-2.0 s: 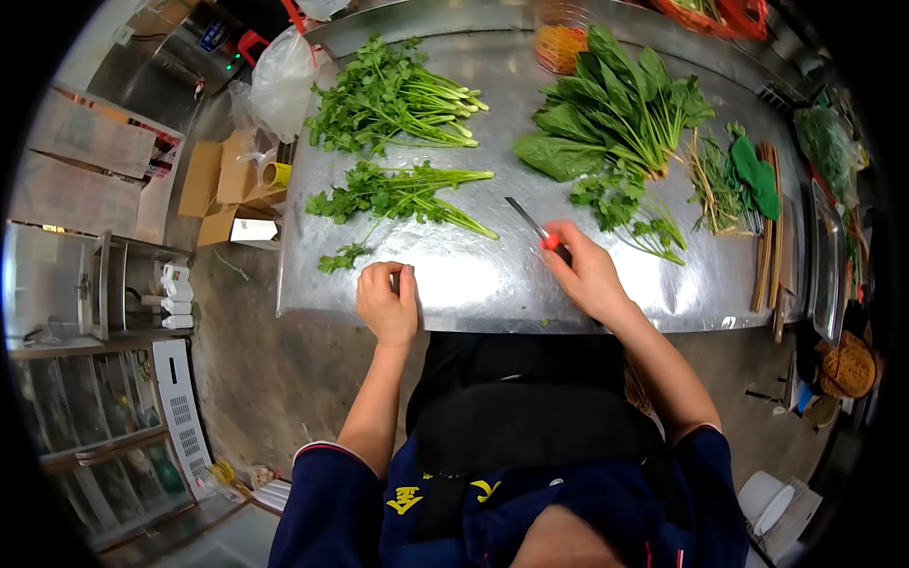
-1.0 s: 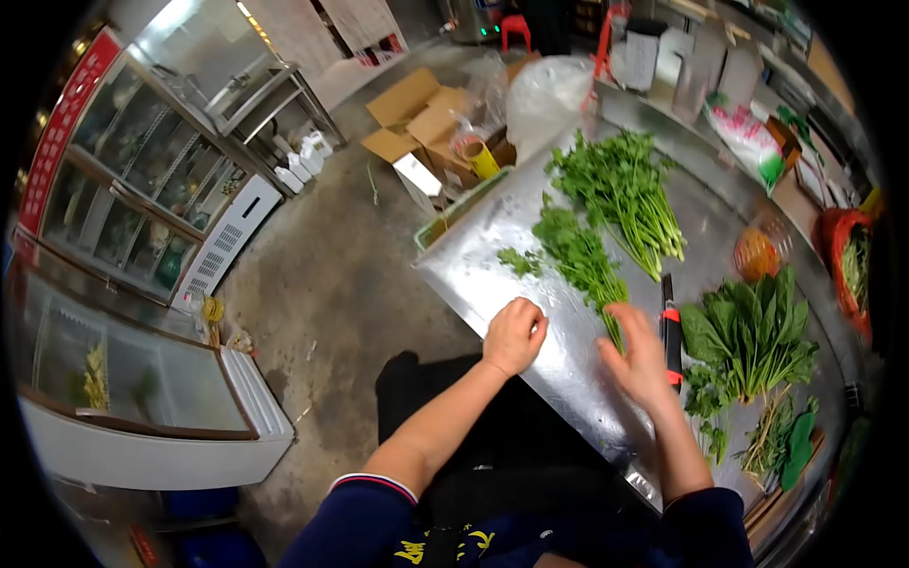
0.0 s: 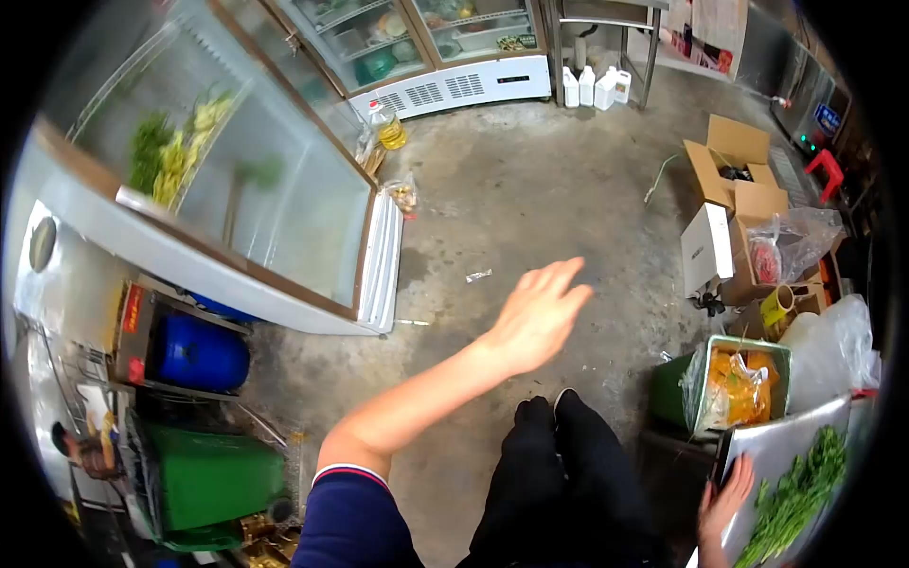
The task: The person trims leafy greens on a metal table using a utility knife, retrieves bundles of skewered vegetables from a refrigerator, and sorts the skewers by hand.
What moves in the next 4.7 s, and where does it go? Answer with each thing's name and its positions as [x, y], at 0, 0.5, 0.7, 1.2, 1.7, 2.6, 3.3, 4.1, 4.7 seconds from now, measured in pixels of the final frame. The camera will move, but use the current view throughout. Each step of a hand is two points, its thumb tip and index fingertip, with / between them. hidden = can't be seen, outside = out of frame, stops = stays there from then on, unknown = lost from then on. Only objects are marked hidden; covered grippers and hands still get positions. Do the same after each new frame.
glass refrigerator door: [241, 168] [241, 168] [241, 168] [241, 168] [192, 84] [246, 12] [327, 19] [119, 24] [119, 24]
left hand: [570, 315]/[589, 289] [327, 389]/[320, 368] [254, 326]/[242, 313] [166, 172]/[178, 194] [142, 206]/[133, 211] [355, 19]/[337, 37] [112, 217]/[103, 223] [114, 203]/[92, 223] [118, 205]/[95, 234]
right hand: [719, 482]/[744, 455] [731, 455]/[747, 436] [714, 468]/[735, 446] [663, 364]/[670, 364] [623, 333]/[635, 335] [389, 17]/[388, 38] [445, 14]/[454, 22] [216, 76]/[218, 82] [129, 140]/[132, 143]

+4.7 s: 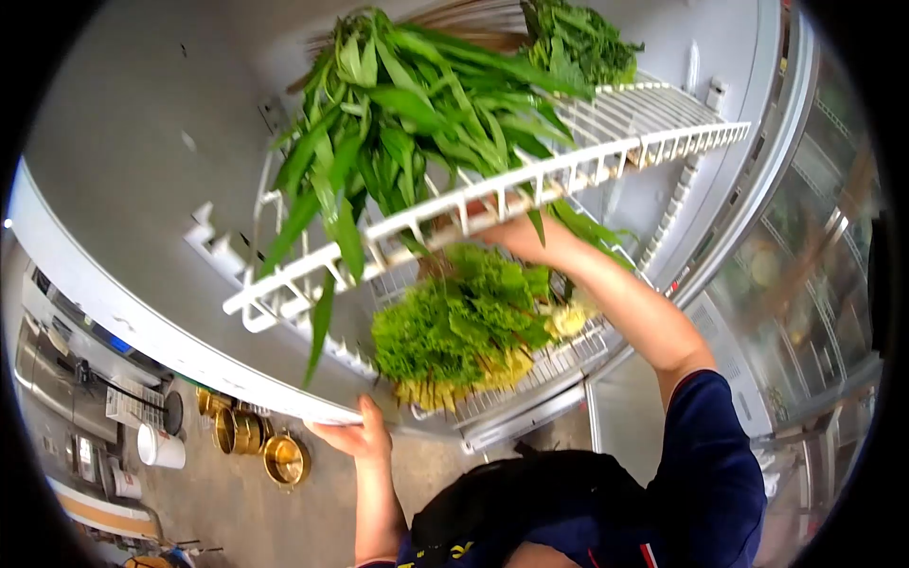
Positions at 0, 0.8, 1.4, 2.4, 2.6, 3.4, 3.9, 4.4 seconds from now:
bundle of skewered dark leafy greens: [554, 43] [554, 43] [536, 33] hidden [805, 280] [538, 504] [483, 498] [461, 496]
left hand: [361, 397]/[296, 400] [361, 399]/[304, 394] [372, 404]/[307, 396] [364, 411]/[305, 387] [299, 497]/[260, 460] [487, 532]/[478, 541] [432, 534]/[427, 536] [415, 518]/[403, 527]
right hand: [465, 226]/[465, 216] [697, 227]/[654, 202] [488, 20]/[471, 13] unknown

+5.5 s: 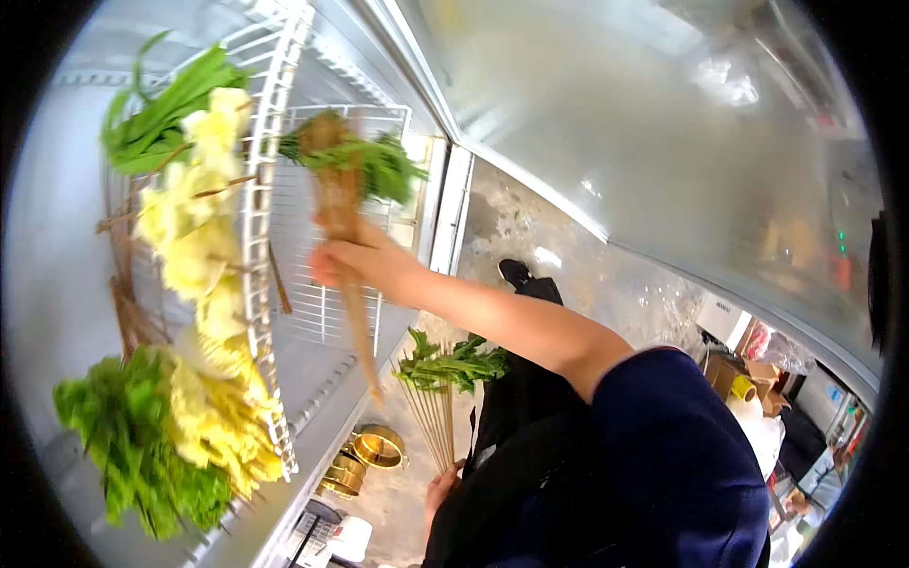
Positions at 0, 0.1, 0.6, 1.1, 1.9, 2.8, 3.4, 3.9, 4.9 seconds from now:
bundle of skewered dark leafy greens: [438, 390] [438, 383] [417, 370] [395, 423] [391, 334] [398, 362] [411, 394] [464, 421] outside
bundle of skewered green herbs: [345, 206] [412, 241] [524, 317] [442, 394] [424, 288] [435, 328] [455, 362] [511, 388] outside
left hand: [451, 466]/[461, 464] [443, 461]/[459, 457] [447, 440]/[455, 423] [437, 473]/[442, 460] [439, 364]/[454, 353] [447, 359]/[454, 375] [455, 402]/[462, 414] [504, 437]/[511, 441] outside/[565, 566]
right hand: [328, 246]/[319, 219] [388, 293]/[366, 256] [496, 361]/[497, 338] outside/[395, 513] unknown

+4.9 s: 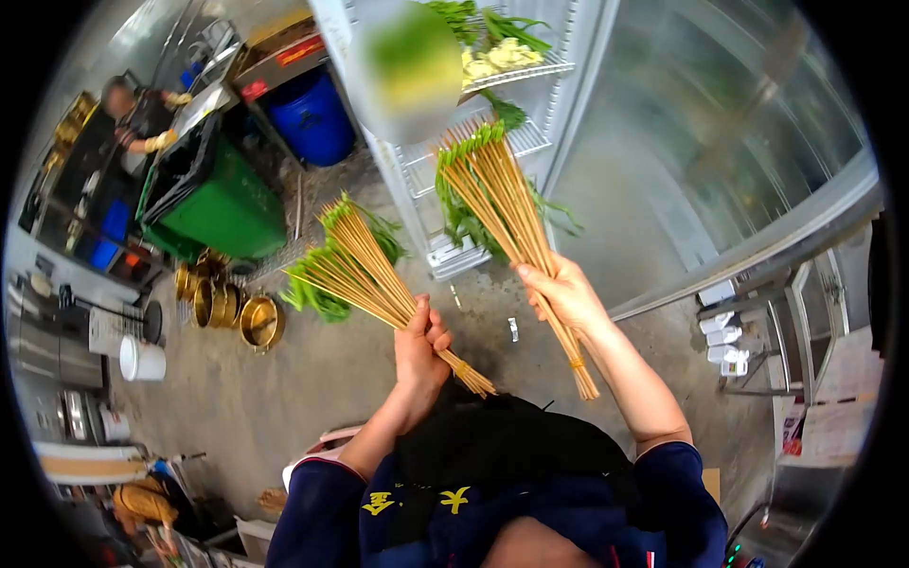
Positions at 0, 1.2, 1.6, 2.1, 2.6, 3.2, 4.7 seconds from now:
bundle of skewered dark leafy greens: [362, 288] [255, 288] [249, 281] [252, 279] [210, 265] [162, 242] [218, 271]
bundle of skewered green herbs: [372, 256] [255, 250] [248, 247] [254, 249] [218, 241] [168, 215] [219, 251]
bundle of skewered water spinach: [494, 206] [304, 243] [293, 244] [274, 240] [234, 234] [189, 212] [238, 256]
small bundle of skewered water spinach: [518, 199] [317, 220] [305, 222] [310, 201] [321, 173] [182, 128] outside
left hand: [421, 299]/[424, 302] [323, 280]/[324, 277] [318, 277]/[321, 273] [308, 278]/[316, 276] [264, 265]/[266, 265] [219, 234]/[220, 235] [279, 263]/[281, 271]
right hand: [520, 267]/[515, 264] [336, 284]/[333, 272] [333, 276]/[335, 281] [337, 268]/[347, 267] [329, 268]/[330, 284] [208, 166]/[213, 179] outside

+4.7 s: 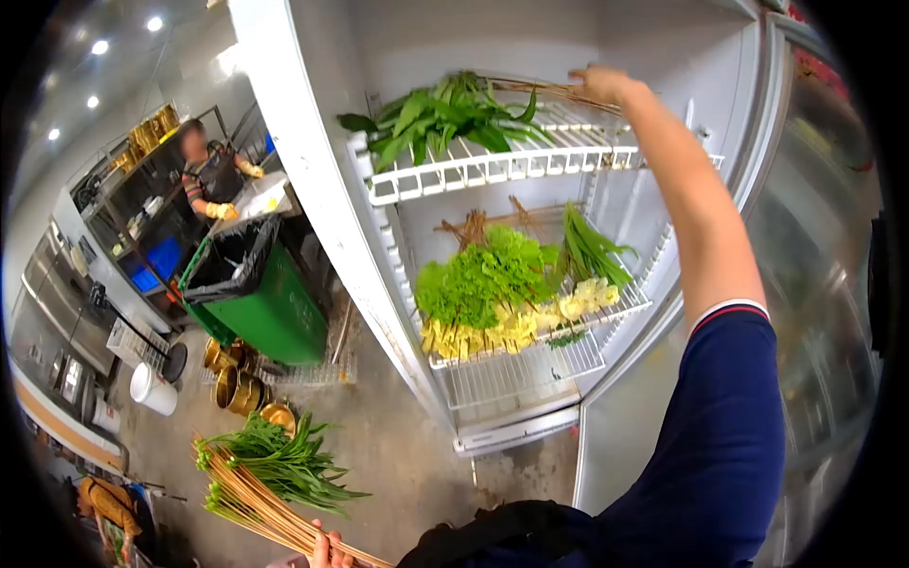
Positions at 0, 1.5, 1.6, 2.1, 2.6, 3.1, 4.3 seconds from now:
glass refrigerator door: [810, 341] [559, 483] [488, 484] [416, 482] [415, 485] hidden hidden
bundle of skewered dark leafy greens: [263, 520] outside outside outside hidden hidden hidden
bundle of skewered green herbs: [263, 500] outside outside outside outside hidden hidden
bundle of skewered water spinach: [277, 476] outside outside outside outside hidden hidden
left hand: [320, 538]/[320, 527] outside outside outside outside unknown
right hand: [567, 89]/[572, 73] [523, 470]/[518, 468] [514, 450]/[505, 448] [425, 396]/[427, 390] [345, 564]/[347, 560] unknown

